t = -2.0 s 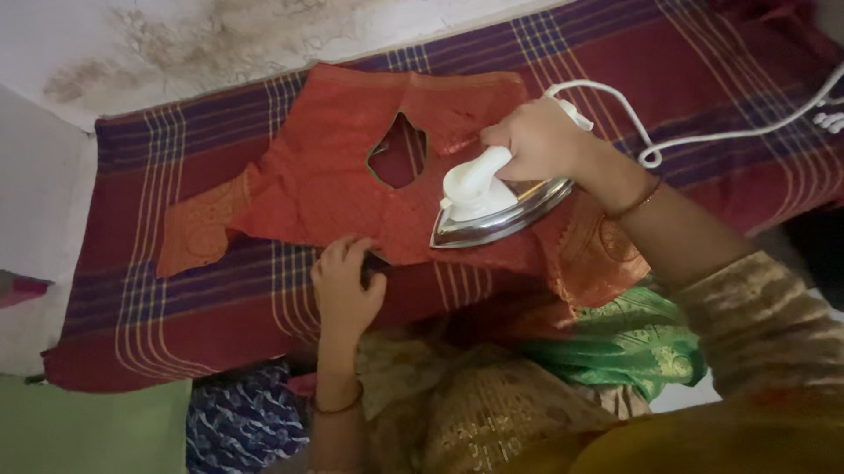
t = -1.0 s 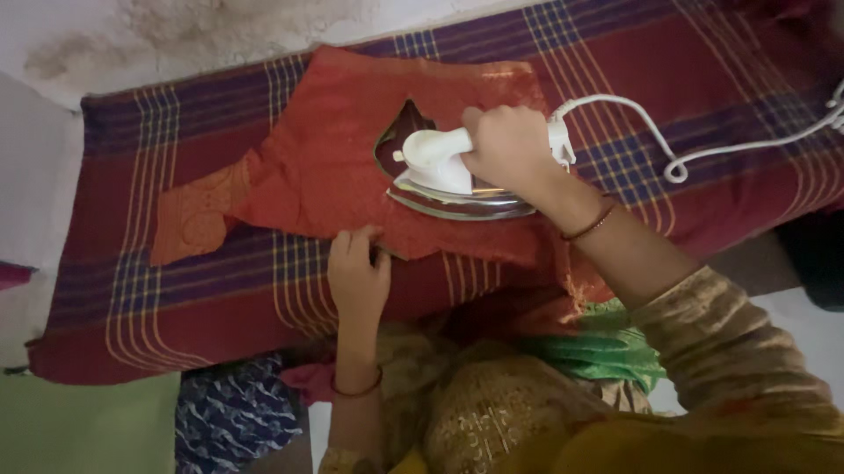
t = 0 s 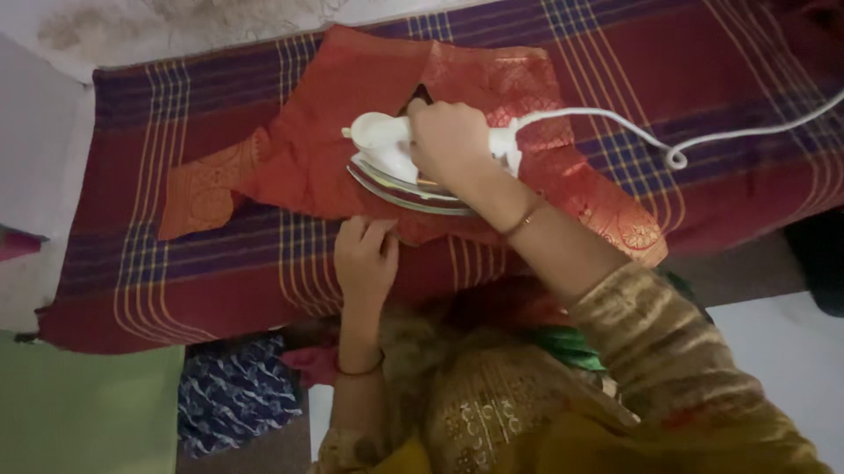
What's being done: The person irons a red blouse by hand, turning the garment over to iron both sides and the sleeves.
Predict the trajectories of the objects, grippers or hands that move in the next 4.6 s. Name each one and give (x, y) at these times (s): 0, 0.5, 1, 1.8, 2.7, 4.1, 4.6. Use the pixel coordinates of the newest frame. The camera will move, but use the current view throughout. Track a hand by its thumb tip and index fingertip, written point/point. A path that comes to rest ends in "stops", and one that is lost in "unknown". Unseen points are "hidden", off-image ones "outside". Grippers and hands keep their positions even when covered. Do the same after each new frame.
white electric iron: (433, 165) (410, 167) (401, 175) (466, 172) (486, 161) (575, 116) (555, 117)
left hand: (389, 231)/(390, 222) (295, 201)/(268, 179) (285, 205)/(278, 176) (272, 201)/(267, 177) (378, 204)/(347, 176) (461, 187)/(432, 148) (460, 186)/(426, 150)
right hand: (407, 143)/(421, 125) (401, 143)/(402, 134) (394, 159)/(392, 143) (468, 158)/(466, 143) (481, 140)/(489, 127) (557, 90)/(583, 75) (554, 95)/(564, 77)

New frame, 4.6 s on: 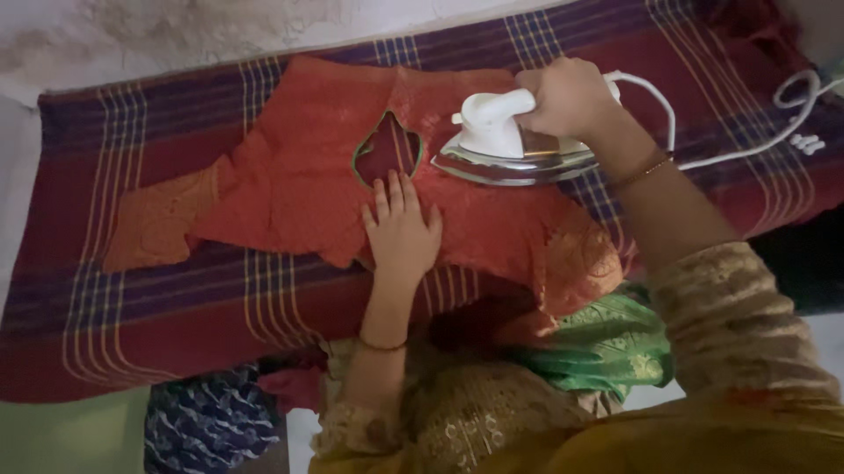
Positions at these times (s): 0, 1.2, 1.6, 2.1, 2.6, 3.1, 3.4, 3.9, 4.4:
white electric iron: (525, 138) (520, 97) (527, 101) (535, 89) (534, 94) (508, 105) (491, 91) (475, 89) (454, 85)
left hand: (435, 208)/(400, 174) (433, 218)/(398, 182) (437, 212)/(401, 177) (433, 216)/(399, 180) (429, 212)/(397, 174) (316, 122)/(301, 98) (315, 122)/(300, 99) (311, 97)/(280, 81) (309, 102)/(281, 78)
right hand: (522, 117)/(531, 100) (500, 69)/(523, 52) (525, 66)/(535, 56) (525, 52)/(546, 48) (518, 59)/(541, 48) (496, 80)/(511, 63) (476, 63)/(490, 43) (470, 62)/(485, 42) (446, 60)/(451, 39)

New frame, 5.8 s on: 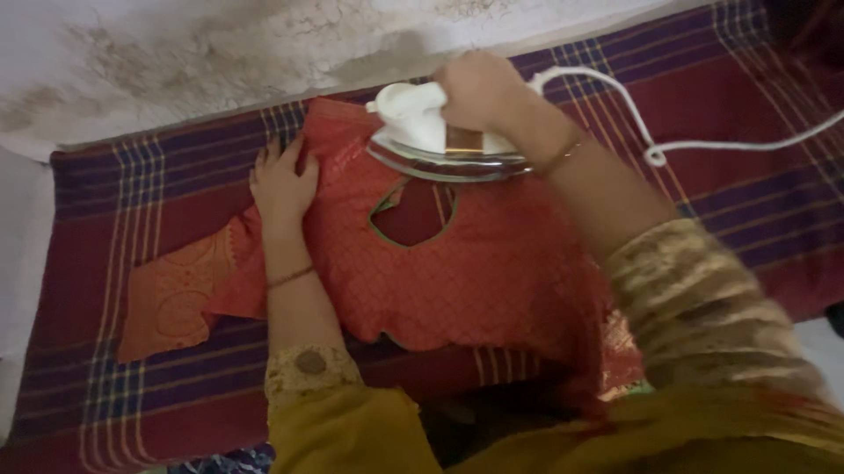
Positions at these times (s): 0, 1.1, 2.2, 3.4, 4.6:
white electric iron: (455, 134) (568, 200) (550, 168) (485, 144) (654, 122)
left hand: (312, 158)/(298, 133) (493, 348)/(493, 313) (481, 335)/(480, 308) (380, 243)/(341, 224) (376, 239)/(338, 220)
right hand: (450, 111)/(445, 96) (542, 153)/(551, 140) (525, 127)/(546, 112) (458, 108)/(477, 92) (578, 104)/(608, 48)

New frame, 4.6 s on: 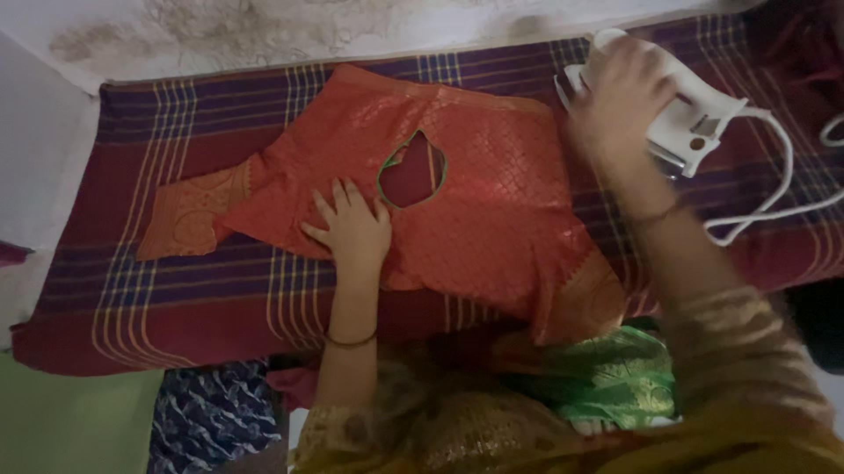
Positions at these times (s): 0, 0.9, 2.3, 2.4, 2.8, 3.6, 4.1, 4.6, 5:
red blouse with gold sleeves: (409, 195) (406, 189) outside (334, 26) (397, 198) (413, 198) (410, 188) (408, 197) (407, 194)
left hand: (377, 201)/(343, 178) (352, 194)/(349, 173) outside (47, 57)/(76, 62) (271, 282)/(271, 259) (274, 247)/(266, 235) (170, 260)/(153, 257) (471, 267)/(459, 218) (472, 285)/(485, 252)
right hand: (590, 93)/(627, 39) (515, 171)/(516, 139) unknown

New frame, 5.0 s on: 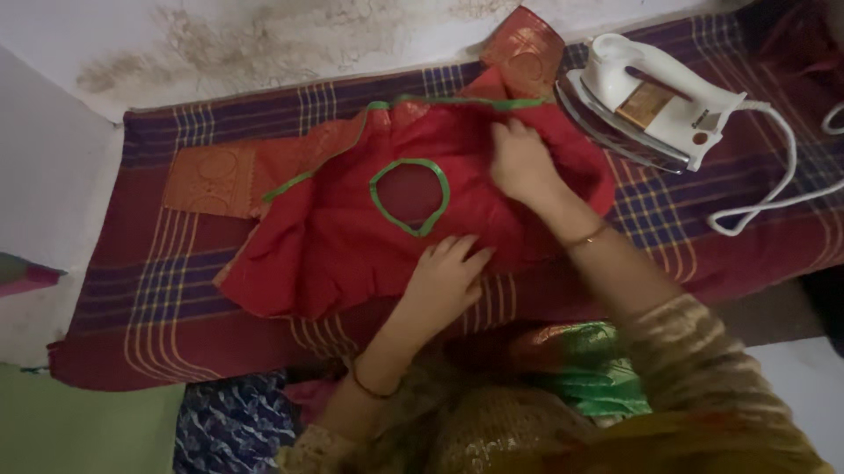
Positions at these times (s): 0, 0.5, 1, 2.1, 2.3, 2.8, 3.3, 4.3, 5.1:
left hand: (479, 281)/(490, 248) (479, 288)/(494, 261) (357, 180)/(348, 170) (332, 189)/(318, 184) (335, 189)/(317, 180) (334, 189)/(316, 180) (335, 191)/(315, 181) (331, 202)/(313, 178) (488, 279)/(486, 245)
right hand: (495, 157)/(499, 130) (452, 129)/(461, 102) (477, 163)/(493, 143) (485, 168)/(498, 153) (487, 176)/(500, 154) (486, 178)/(503, 163) (486, 181)/(502, 163) (486, 179)/(506, 166) (524, 197)/(525, 165)

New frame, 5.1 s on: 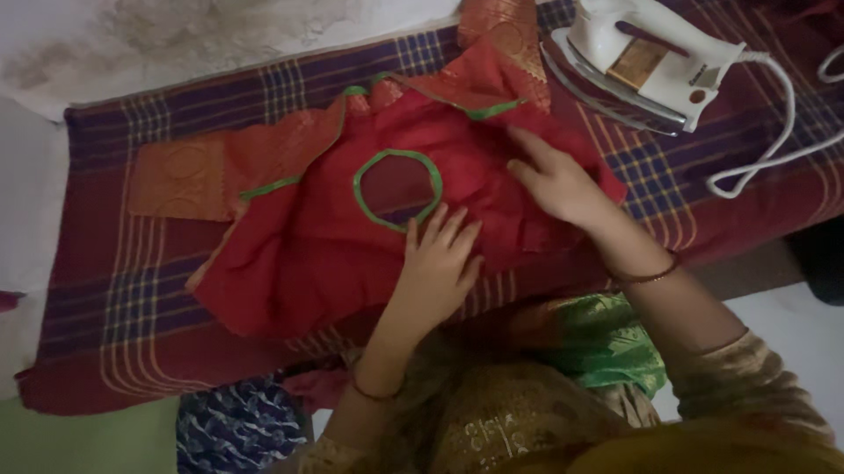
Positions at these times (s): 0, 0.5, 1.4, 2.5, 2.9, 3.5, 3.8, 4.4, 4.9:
white electric iron: (641, 63) (641, 63) (637, 67) (501, 193) (508, 218) (559, 178) (555, 192) (498, 171) (483, 152)
red blouse with gold sleeves: (396, 191) (405, 188) (394, 188) (382, 203) stops
left hand: (476, 258)/(472, 223) (517, 269)/(509, 234) (577, 230)/(582, 189) (357, 317)/(370, 287) (361, 331)/(369, 305) (332, 208)/(310, 194) (322, 221)/(301, 201) (312, 210)/(299, 196) (311, 226)/(294, 205)
right hand: (508, 171)/(507, 137) (548, 152)/(540, 122) (636, 33)/(668, 20) (484, 179)/(497, 163) (501, 195)/(506, 180) (529, 161)/(567, 149) (530, 169)/(572, 165) (466, 130)/(494, 122) (453, 112)/(482, 100)

